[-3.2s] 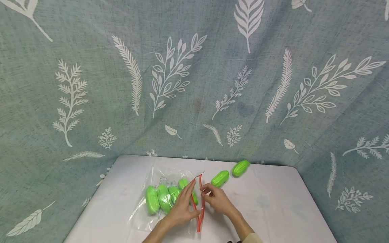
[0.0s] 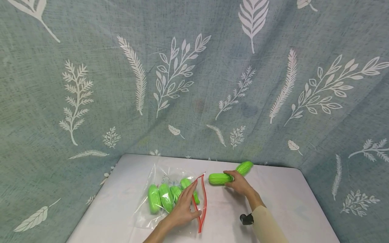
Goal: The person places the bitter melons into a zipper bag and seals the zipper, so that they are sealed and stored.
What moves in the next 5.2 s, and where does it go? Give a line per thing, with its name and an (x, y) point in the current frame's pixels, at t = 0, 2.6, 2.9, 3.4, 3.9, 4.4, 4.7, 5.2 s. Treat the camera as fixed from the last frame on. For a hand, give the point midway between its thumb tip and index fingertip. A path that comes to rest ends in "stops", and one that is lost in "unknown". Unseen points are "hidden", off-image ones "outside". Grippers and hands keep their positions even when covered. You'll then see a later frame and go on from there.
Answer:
green bitter melon: hidden hidden (216, 179) (216, 182) (214, 185) (211, 190) stops

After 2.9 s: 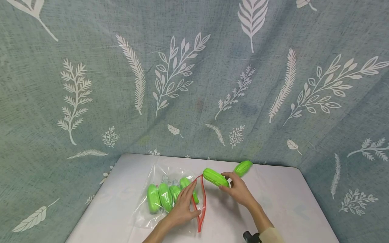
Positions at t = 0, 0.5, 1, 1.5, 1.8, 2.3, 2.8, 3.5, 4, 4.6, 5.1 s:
green bitter melon: (216, 178) (216, 181) (214, 185) (211, 189) (209, 190) (208, 189) (207, 190) (205, 191) (203, 192) (202, 192) (199, 190)
right hand: (209, 180) (209, 183) (207, 187) (204, 190) (202, 190) (200, 190) (199, 190) (197, 191) (197, 192) (195, 192) (192, 190)

